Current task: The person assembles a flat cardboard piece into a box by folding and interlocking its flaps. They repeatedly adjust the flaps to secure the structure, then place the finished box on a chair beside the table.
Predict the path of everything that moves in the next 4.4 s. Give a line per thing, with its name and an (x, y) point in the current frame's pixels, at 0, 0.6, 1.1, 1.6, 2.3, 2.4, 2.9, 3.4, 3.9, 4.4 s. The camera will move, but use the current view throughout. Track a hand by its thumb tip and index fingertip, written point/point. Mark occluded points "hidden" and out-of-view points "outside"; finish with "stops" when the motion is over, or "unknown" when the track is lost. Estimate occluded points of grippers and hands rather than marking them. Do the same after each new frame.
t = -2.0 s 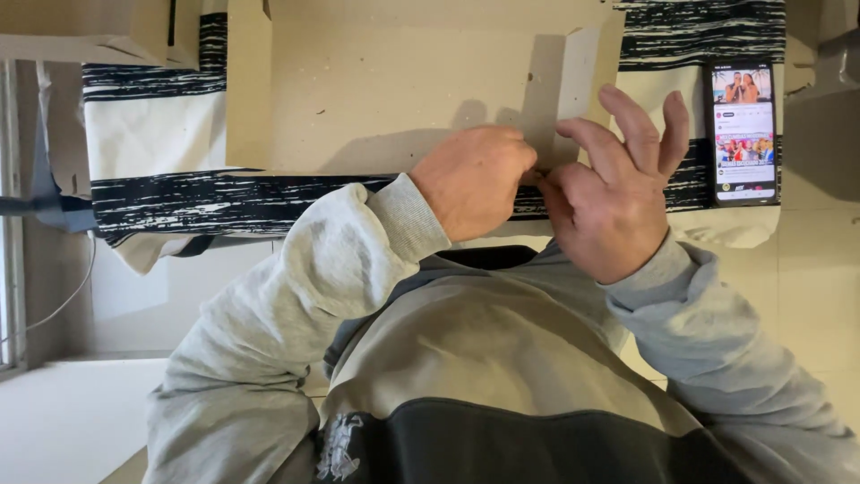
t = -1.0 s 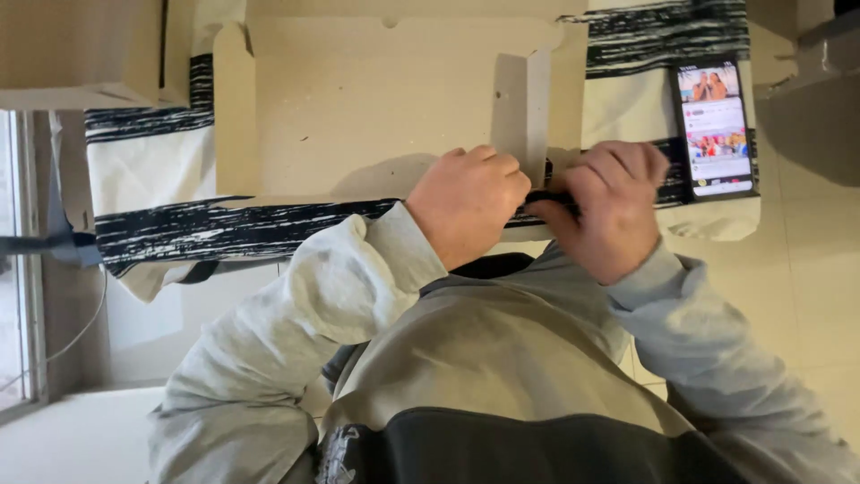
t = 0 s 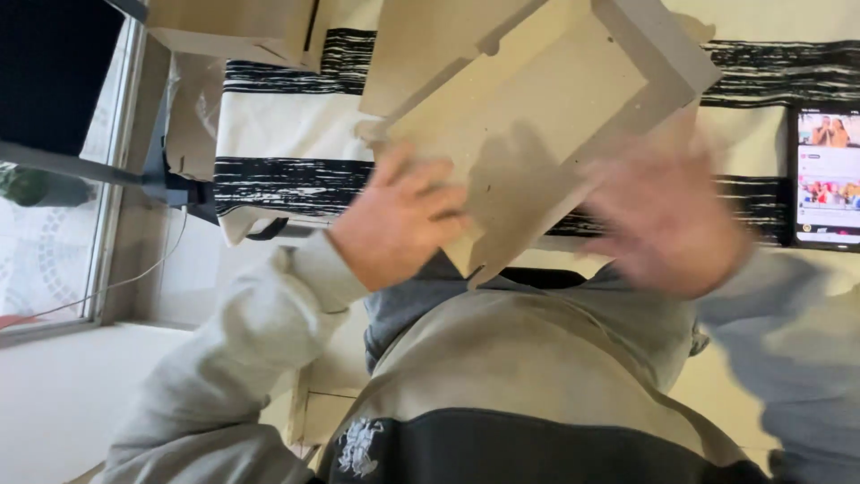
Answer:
brown cardboard box tray: (537, 121) (530, 72) (546, 27) (549, 33) (548, 39) (543, 53) (509, 93) (504, 88) (494, 88) (551, 106)
left hand: (436, 235)/(457, 217) (551, 190)/(547, 194) (644, 198)/(656, 179) (617, 173)/(625, 164) (553, 178)/(579, 146) (564, 179)/(567, 173) (594, 180)/(587, 181) (590, 187)/(603, 186) (587, 188)/(588, 188) (432, 174)/(470, 147)
right hand: (598, 243)/(592, 190) (587, 210)/(601, 201) (533, 188)/(546, 168) unknown

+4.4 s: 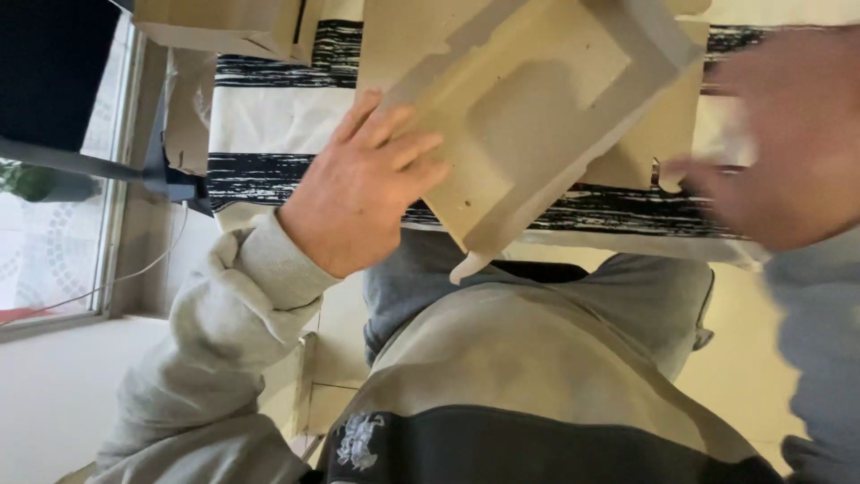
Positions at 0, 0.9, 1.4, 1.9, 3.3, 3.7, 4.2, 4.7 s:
brown cardboard box tray: (537, 114) (518, 77) (508, 74) (513, 71) (451, 1) (482, 22) stops
brown cardboard box lid: (215, 19) (215, 19) (215, 19) (215, 19) (215, 19) outside outside (526, 11)
left hand: (410, 191)/(450, 163) (521, 196)/(520, 195) (518, 198)/(526, 193) (513, 201)/(518, 197) (165, 98)/(144, 99) outside outside (533, 242)/(562, 220)
right hand: (672, 173)/(708, 109) (572, 209)/(585, 210) (571, 202)/(583, 201) (564, 200)/(577, 190) (536, 203)/(583, 206) (559, 227)/(603, 229) (576, 226)/(607, 227) (579, 89)/(567, 46)

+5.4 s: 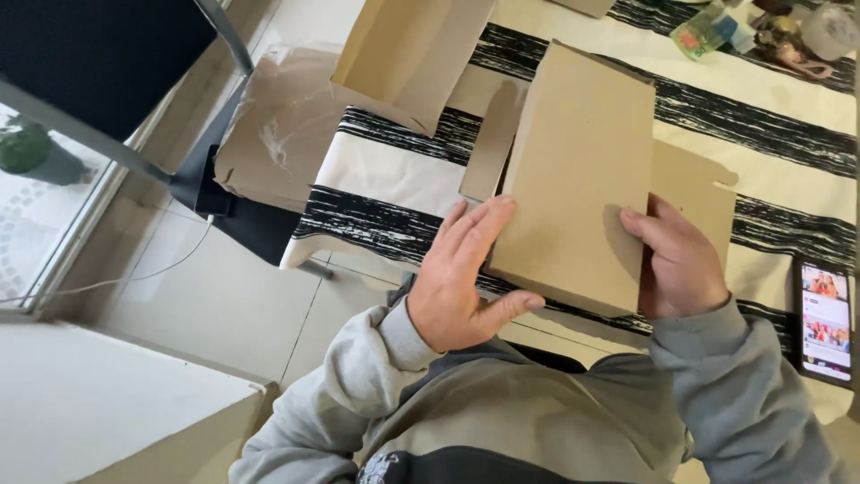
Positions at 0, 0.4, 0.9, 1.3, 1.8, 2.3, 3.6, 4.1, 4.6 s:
brown cardboard box tray: (635, 163) (635, 163) (635, 163) (635, 163) (635, 163) (635, 163) (610, 162) hidden hidden
brown cardboard box lid: (578, 177) (605, 190) (622, 157) (637, 152) (635, 142) (618, 151) (605, 145) hidden hidden
die-cut cardboard box blank: (685, 188) (685, 188) (685, 188) (685, 188) (685, 188) (685, 188) (685, 188) (685, 188) (609, 216)
left hand: (535, 303)/(506, 204) (558, 296)/(548, 211) (550, 242)/(537, 178) (542, 237)/(533, 190) (534, 223)/(539, 190) (526, 222)/(529, 203) (535, 206)/(519, 184) (545, 229)/(550, 194) (512, 228)/(512, 210)
right hand: (629, 213)/(607, 186) (654, 232)/(630, 206) (608, 288)/(651, 206) (615, 268)/(656, 219) (626, 252)/(661, 207) (613, 250)/(633, 238) (598, 245)/(634, 203) unknown

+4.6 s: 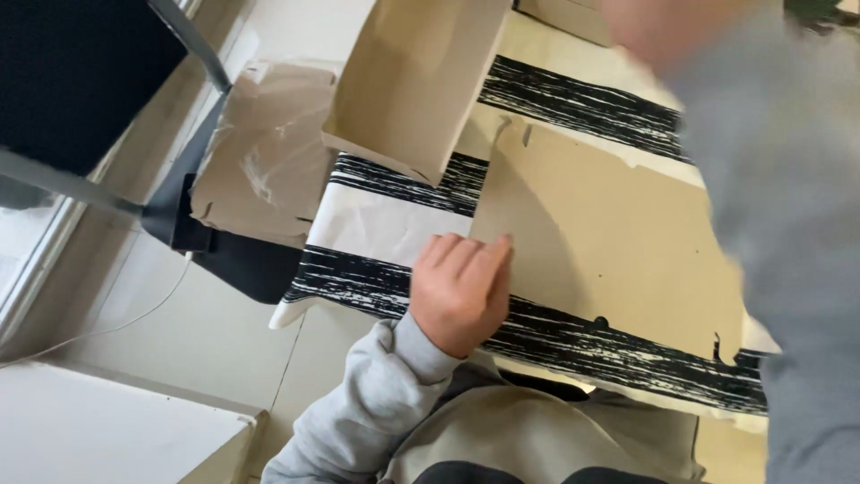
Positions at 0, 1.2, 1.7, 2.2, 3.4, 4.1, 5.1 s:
die-cut cardboard box blank: (605, 235) (618, 228) (608, 223) (608, 211) (709, 261) (618, 198) (686, 269)
left hand: (508, 255)/(509, 237) (533, 299)/(546, 260) (562, 288)/(564, 283) (500, 260)/(476, 227) (627, 375)/(675, 370) (558, 300)/(525, 265) (539, 307)/(568, 293)
right hand: (629, 21)/(627, 43) (640, 330)/(632, 307) (612, 302)/(606, 286) (637, 297)/(661, 288) (736, 362)/(744, 347) (622, 302)/(650, 283) (656, 331)/(657, 317)

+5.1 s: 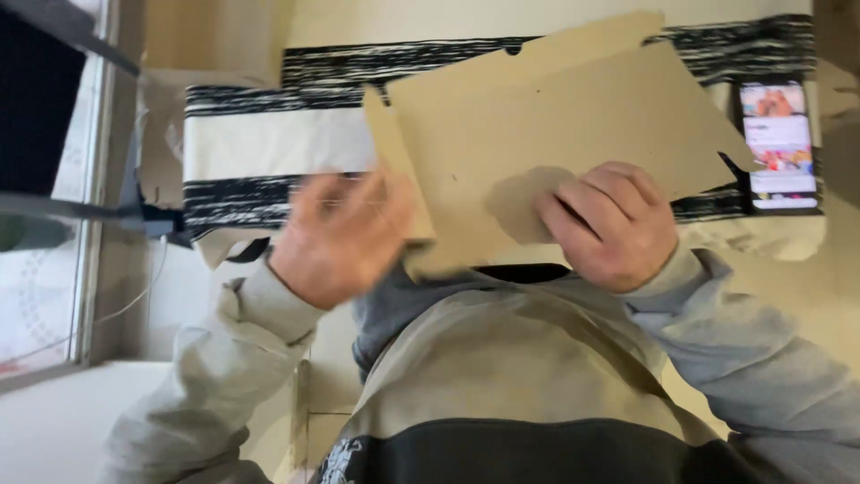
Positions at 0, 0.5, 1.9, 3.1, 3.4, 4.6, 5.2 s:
die-cut cardboard box blank: (551, 141) (505, 124) (498, 111) (486, 82) (476, 70) (425, 113) (416, 115)
left hand: (399, 236)/(418, 214) (428, 235)/(429, 208) (559, 197)/(551, 134) (472, 226)/(467, 219) (473, 212)/(430, 193) (511, 208)/(502, 205) (507, 200)/(513, 202)
right hand: (564, 220)/(546, 205) (549, 207)/(533, 187) (598, 173)/(626, 146) (540, 209)/(532, 196) (536, 181)/(563, 154) (544, 220)/(548, 208) (528, 203)/(546, 198)

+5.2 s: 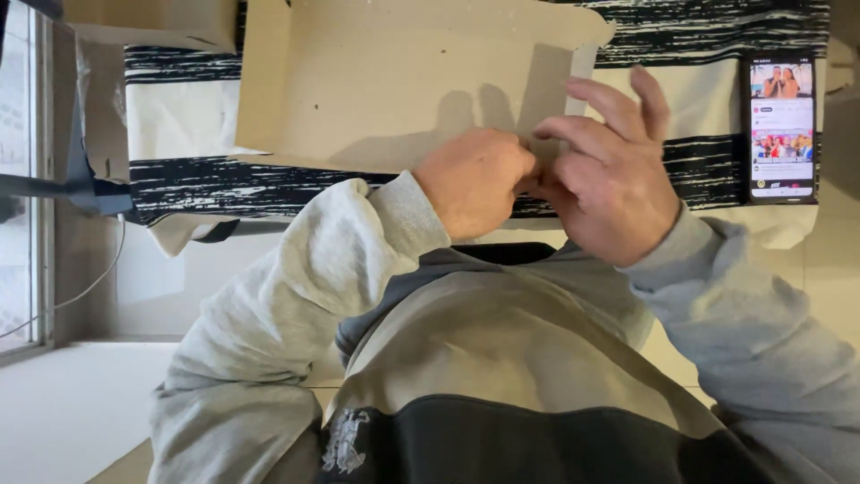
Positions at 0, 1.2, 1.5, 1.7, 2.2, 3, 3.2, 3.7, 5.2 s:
die-cut cardboard box blank: (417, 83) (483, 129) (443, 48) (445, 49) (448, 46) (443, 49) (447, 48) (444, 50) (456, 78)
left hand: (514, 182)/(521, 183) (426, 291)/(439, 270) (466, 189)/(463, 187) (482, 173)/(475, 176) (494, 174)/(483, 170) (477, 180)/(492, 177) (476, 181)/(484, 172) (482, 196)/(488, 189) (550, 179)/(540, 183)
right hand: (537, 185)/(559, 180) (536, 258)/(493, 234) (521, 191)/(512, 177) (523, 187)/(541, 174) (513, 180)/(519, 173) (517, 175)/(531, 171) (518, 172)/(535, 170) (519, 192)/(546, 184) (577, 192)/(593, 189)

